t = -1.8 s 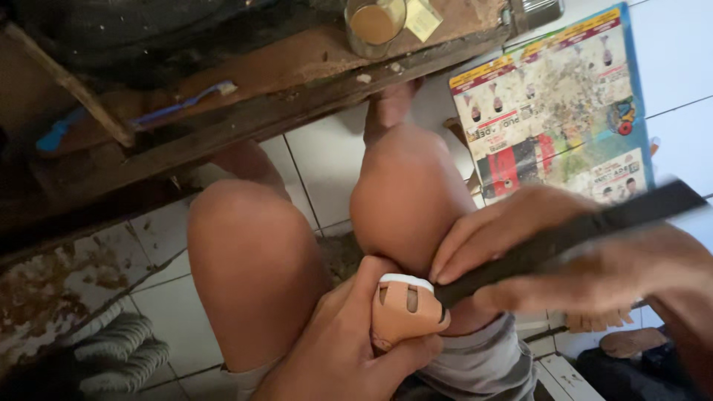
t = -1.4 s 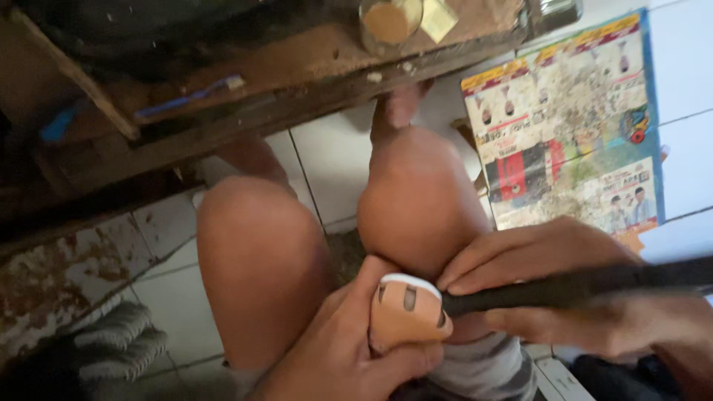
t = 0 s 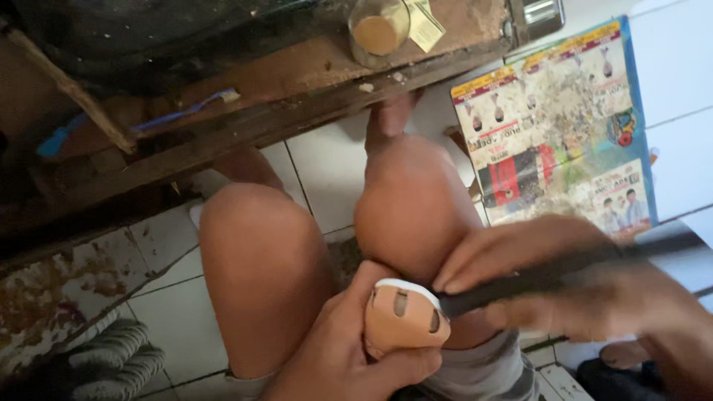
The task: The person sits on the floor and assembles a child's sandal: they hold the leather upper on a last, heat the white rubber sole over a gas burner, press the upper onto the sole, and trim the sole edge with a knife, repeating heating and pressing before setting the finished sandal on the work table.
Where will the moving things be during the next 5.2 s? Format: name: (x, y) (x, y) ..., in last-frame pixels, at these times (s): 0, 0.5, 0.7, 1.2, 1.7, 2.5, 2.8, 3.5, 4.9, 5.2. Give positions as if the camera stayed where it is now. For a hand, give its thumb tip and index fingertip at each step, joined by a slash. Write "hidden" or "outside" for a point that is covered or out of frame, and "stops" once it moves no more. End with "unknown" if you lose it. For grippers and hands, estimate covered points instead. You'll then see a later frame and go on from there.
tan child's sandal with white sole on a last: (405, 317) (417, 331) (406, 341) (333, 271) (327, 275) (334, 275) (332, 277) (344, 300) (357, 321) (349, 321)
black cobbler's hammer: (568, 271) (563, 278) (576, 232) (531, 349) (541, 356) (524, 373) (552, 353) (548, 325) (534, 375) (538, 340)
left hand: (436, 363)/(420, 299) (428, 355)/(406, 297) (432, 383)/(402, 322) (341, 274)/(306, 216) (354, 267)/(237, 235) (354, 267)/(313, 213) (383, 299)/(379, 259) (395, 316)/(316, 257) (362, 338)/(346, 245) (349, 336)/(346, 245)
right hand: (504, 322)/(465, 294) (477, 326)/(448, 302) (497, 315)/(447, 289) (514, 346)/(455, 289) (486, 325)/(468, 273) (490, 361)/(451, 300) (497, 358)/(461, 312) (488, 335)/(441, 307) (468, 360)/(444, 316) (475, 353)/(451, 318)

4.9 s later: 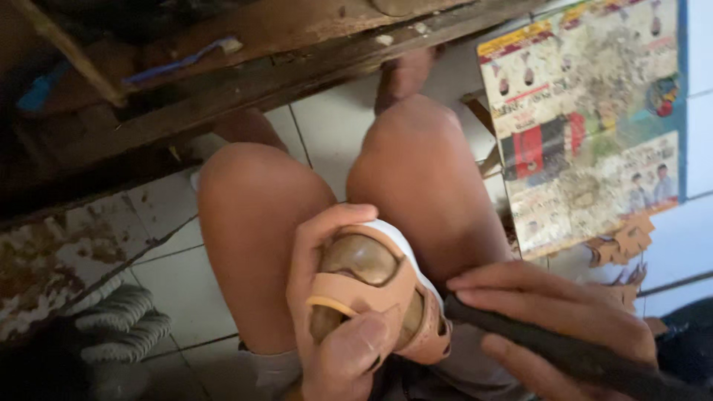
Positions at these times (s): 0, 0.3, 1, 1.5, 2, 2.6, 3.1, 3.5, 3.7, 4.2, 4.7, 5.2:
tan child's sandal with white sole on a last: (375, 293) (366, 292) (372, 304) (381, 314) (383, 300) (463, 336) (512, 331) (512, 398) outside (534, 258) (568, 193) (563, 244)
black cobbler's hammer: (568, 354) (572, 317) (561, 288) (577, 309) (575, 298) (560, 146) (568, 170) stops
left hand: (384, 312)/(362, 211) (369, 309)/(362, 210) (376, 320)/(382, 227) (366, 327)/(379, 233) (397, 331)/(395, 247) outside/(457, 232) outside/(501, 235) outside/(551, 362) outside (509, 191)/(542, 152) (636, 247)/(699, 143) (579, 271)/(575, 151)
right hand: (490, 336)/(466, 290) (497, 328)/(471, 292) (472, 299)/(432, 273) (494, 330)/(459, 295) (486, 314)/(454, 276) (550, 148)/(561, 111) (508, 350)/(574, 248) outside/(520, 267) outside/(498, 306) (498, 301)/(529, 365) (592, 150)/(603, 26) (551, 242)/(534, 119)

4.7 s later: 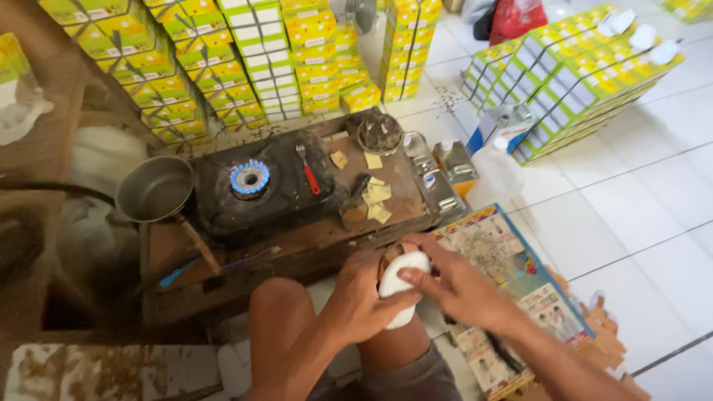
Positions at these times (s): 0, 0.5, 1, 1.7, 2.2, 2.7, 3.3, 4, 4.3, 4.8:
tan child's sandal with white sole on a last: (402, 286) (402, 304) (338, 327) (310, 311) (332, 329) (369, 377) (367, 361) (459, 270) (461, 270) (444, 236)
left hand: (417, 295)/(412, 259) (396, 301)/(381, 263) (314, 281)/(309, 245) (308, 335)/(272, 275) (334, 333)/(295, 303) (378, 393)/(327, 339) (370, 348)/(324, 345) (380, 346)/(379, 325) (377, 345)/(378, 328) (377, 294)/(377, 278)
right hand: (409, 272)/(405, 238) (405, 308)/(390, 266) (352, 319)/(324, 297) (367, 309)/(339, 286) (373, 383)/(363, 302) outside/(394, 342) outside/(392, 338) (468, 267)/(476, 270) (463, 274)/(487, 255) (457, 261)/(435, 251)

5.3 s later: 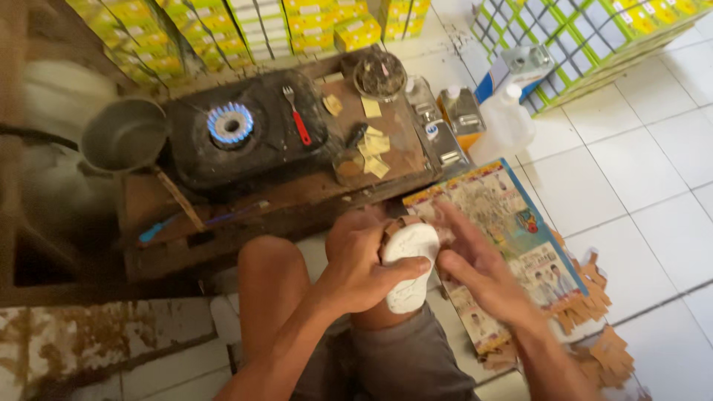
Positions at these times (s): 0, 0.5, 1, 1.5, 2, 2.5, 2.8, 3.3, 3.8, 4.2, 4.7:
tan child's sandal with white sole on a last: (409, 265) (406, 324) (211, 378) outside outside outside outside hidden hidden hidden hidden
tan leather sandal upper on a last: hidden hidden hidden hidden outside outside (298, 304) (266, 155) (172, 92) (188, 102) (240, 132)
white rubber sole: hidden hidden hidden hidden hidden hidden hidden hidden hidden (219, 312) (201, 302)
left hand: (422, 268)/(412, 237) (391, 355)/(398, 272) outside/(178, 347) outside outside outside outside (218, 291)/(201, 294) (230, 316)/(214, 309) (231, 318)/(218, 312) (212, 308)/(216, 304)
right hand: (444, 256)/(434, 215) (421, 300)/(394, 257) (270, 351)/(241, 324) (216, 362)/(189, 356) outside outside/(206, 397) (305, 272)/(289, 274) (273, 115)/(256, 126) (144, 88)/(162, 70) (171, 99)/(189, 82) (217, 123)/(240, 121)

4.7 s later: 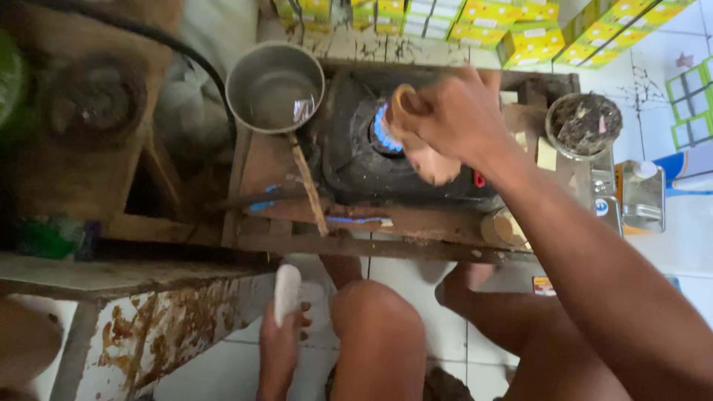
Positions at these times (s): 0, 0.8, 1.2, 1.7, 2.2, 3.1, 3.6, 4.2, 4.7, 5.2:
tan leather sandal upper on a last: (423, 136) (482, 158) (482, 157) (539, 158) (511, 159) (482, 262) outside outside (592, 375) (389, 72)
white rubber sole: (287, 293) (418, 91) (403, 111) (386, 67) (377, 90) (349, 391) (349, 391) (349, 391) (349, 391) (384, 393)
left hand: (294, 302)/(295, 295) (429, 104)/(399, 32) (410, 132)/(352, 61) (399, 93)/(365, 51) (377, 82)/(326, 53) outside/(444, 325) outside outside outside/(584, 393) (383, 390)/(381, 363)
right hand: (402, 114)/(426, 119) (498, 116)/(478, 123) (498, 119)/(481, 125) (554, 102)/(510, 101) (522, 118)/(487, 119) (544, 248)/(501, 224) (601, 393)/(572, 348) (585, 383)/(558, 349) (651, 351)/(556, 322) (358, 45)/(385, 32)

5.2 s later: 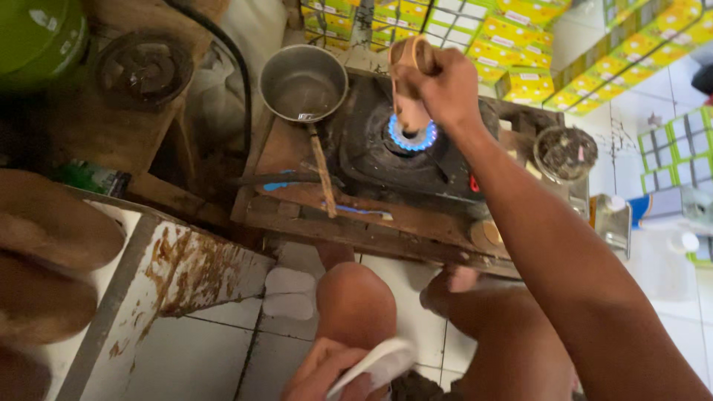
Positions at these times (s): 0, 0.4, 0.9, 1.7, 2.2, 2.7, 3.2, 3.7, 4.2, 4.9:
tan leather sandal upper on a last: (411, 85) (411, 105) (513, 279) outside (462, 395) outside outside outside outside outside
white rubber sole: (373, 369) (374, 313) (406, 302) (451, 382) (438, 377) outside outside outside outside outside
left hand: (371, 368)/(370, 345) (333, 295)/(359, 261) (356, 259)/(394, 230) (426, 375)/(447, 331) (418, 367)/(440, 332) outside/(455, 384) outside outside outside outside
right hand: (389, 58)/(412, 52) (387, 72)/(410, 83) (571, 251)/(504, 227) outside/(500, 375) outside/(490, 368) outside outside outside outside outside

